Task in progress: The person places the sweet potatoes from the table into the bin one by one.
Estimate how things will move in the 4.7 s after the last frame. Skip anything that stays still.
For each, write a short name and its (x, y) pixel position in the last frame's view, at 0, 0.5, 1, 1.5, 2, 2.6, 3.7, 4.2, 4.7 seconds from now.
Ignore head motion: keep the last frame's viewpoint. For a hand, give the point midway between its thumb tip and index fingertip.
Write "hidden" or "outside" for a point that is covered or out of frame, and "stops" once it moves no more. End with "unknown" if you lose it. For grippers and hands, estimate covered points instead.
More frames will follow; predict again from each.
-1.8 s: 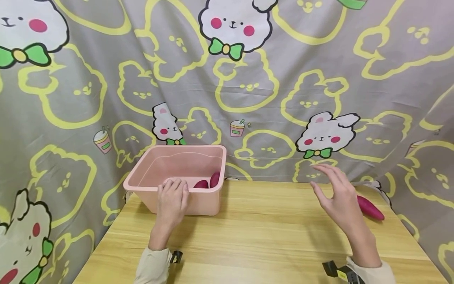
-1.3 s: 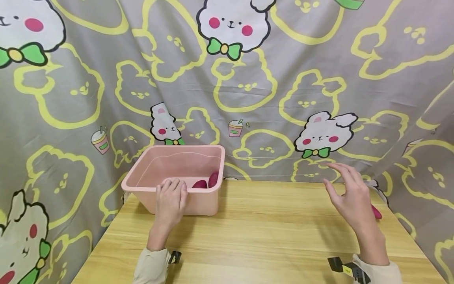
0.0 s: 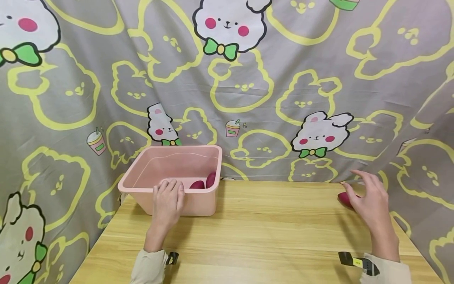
right hand: (352, 180) (359, 185) (359, 191) (356, 197) (356, 201) (360, 202) (361, 201) (360, 200) (361, 196)

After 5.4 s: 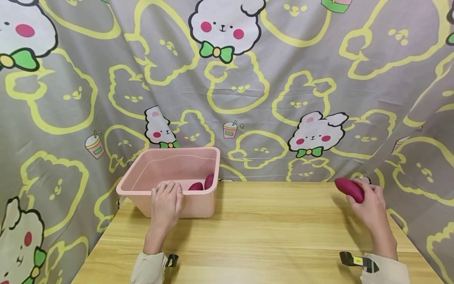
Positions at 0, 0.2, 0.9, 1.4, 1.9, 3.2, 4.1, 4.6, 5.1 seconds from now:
purple sweet potato: (351, 190) (350, 188) (344, 182) (338, 180) (334, 180) (319, 177) (309, 177) (302, 178) (294, 180)
right hand: (354, 190) (353, 188) (347, 182) (342, 180) (337, 179) (321, 177) (310, 177) (304, 178) (296, 180)

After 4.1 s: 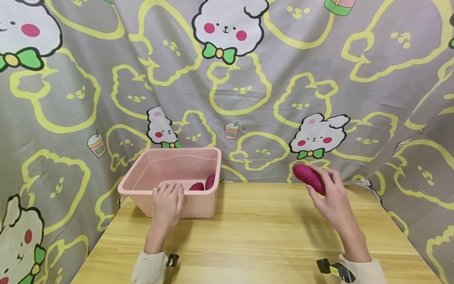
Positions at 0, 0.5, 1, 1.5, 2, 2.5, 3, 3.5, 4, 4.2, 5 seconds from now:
purple sweet potato: (310, 178) (303, 179) (295, 181) (284, 182) (269, 180) (252, 178) (238, 175) (223, 174) (214, 175) (212, 176) (206, 180)
right hand: (312, 179) (305, 179) (297, 181) (286, 181) (269, 180) (252, 178) (238, 176) (224, 175) (216, 176) (213, 176) (207, 176)

